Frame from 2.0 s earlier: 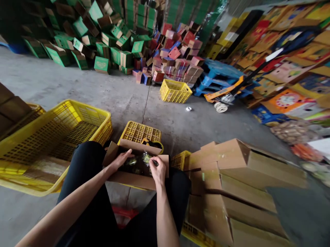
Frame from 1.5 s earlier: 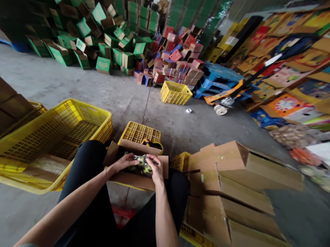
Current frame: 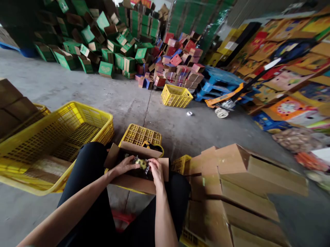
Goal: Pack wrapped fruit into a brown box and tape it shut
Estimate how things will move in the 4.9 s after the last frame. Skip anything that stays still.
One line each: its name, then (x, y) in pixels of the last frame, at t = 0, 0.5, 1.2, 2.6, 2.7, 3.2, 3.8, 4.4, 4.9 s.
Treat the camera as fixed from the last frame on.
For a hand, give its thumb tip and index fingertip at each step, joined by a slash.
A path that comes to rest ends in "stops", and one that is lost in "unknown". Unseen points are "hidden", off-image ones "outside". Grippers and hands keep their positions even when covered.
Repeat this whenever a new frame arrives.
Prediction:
plastic-wrapped green fruit: (143, 164) (142, 167) (140, 167) (135, 164) (136, 165) (146, 164) (146, 166) (148, 166) (148, 168)
left hand: (139, 164)/(140, 163) (132, 165)/(135, 157) (132, 165)/(134, 159) (133, 157)/(134, 157) (134, 156)/(134, 158) (135, 175)/(136, 172) (137, 168)/(136, 166) (132, 165)/(131, 161) (132, 170)/(132, 166)
right hand: (151, 163)/(147, 162) (150, 166)/(144, 166) (143, 165)/(143, 165) (140, 162)/(139, 158) (137, 165)/(137, 158) (148, 167)/(148, 161) (147, 165)/(146, 159) (153, 161)/(150, 159) (157, 159)/(153, 159)

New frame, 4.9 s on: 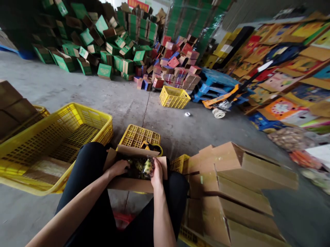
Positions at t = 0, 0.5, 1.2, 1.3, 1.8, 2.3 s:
plastic-wrapped green fruit: (147, 167) (134, 167) (136, 167) (135, 167) (132, 167) (136, 168)
left hand: (131, 169)/(132, 165) (132, 155)/(131, 158) (129, 169)/(129, 164) (129, 169)/(128, 164) (127, 160)/(130, 157) (131, 155)/(132, 155)
right hand: (156, 158)/(152, 157) (142, 161)/(143, 158) (141, 166)/(139, 167) (142, 166)/(139, 166) (148, 161)/(147, 157) (139, 168)/(138, 162)

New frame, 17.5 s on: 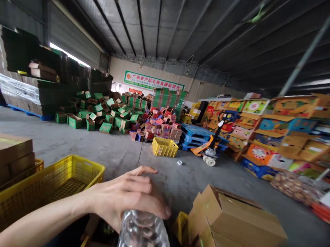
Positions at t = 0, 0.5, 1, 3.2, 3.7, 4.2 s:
clear plastic water bottle: (143, 229) (125, 225) (124, 220) hidden hidden hidden
small white bottle cap: hidden (146, 211) (132, 201) hidden hidden hidden
left hand: outside/(169, 220) outside/(133, 211) (119, 244)/(131, 211) (113, 236)/(120, 225) (112, 236)/(119, 226) (108, 239)/(114, 223)

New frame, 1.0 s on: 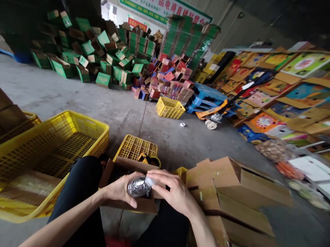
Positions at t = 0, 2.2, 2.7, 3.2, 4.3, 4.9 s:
left hand: (136, 209)/(145, 177) (128, 187)/(133, 179) (127, 187)/(132, 179) (123, 186)/(127, 175) (130, 186)/(136, 173) (136, 181)/(137, 175)

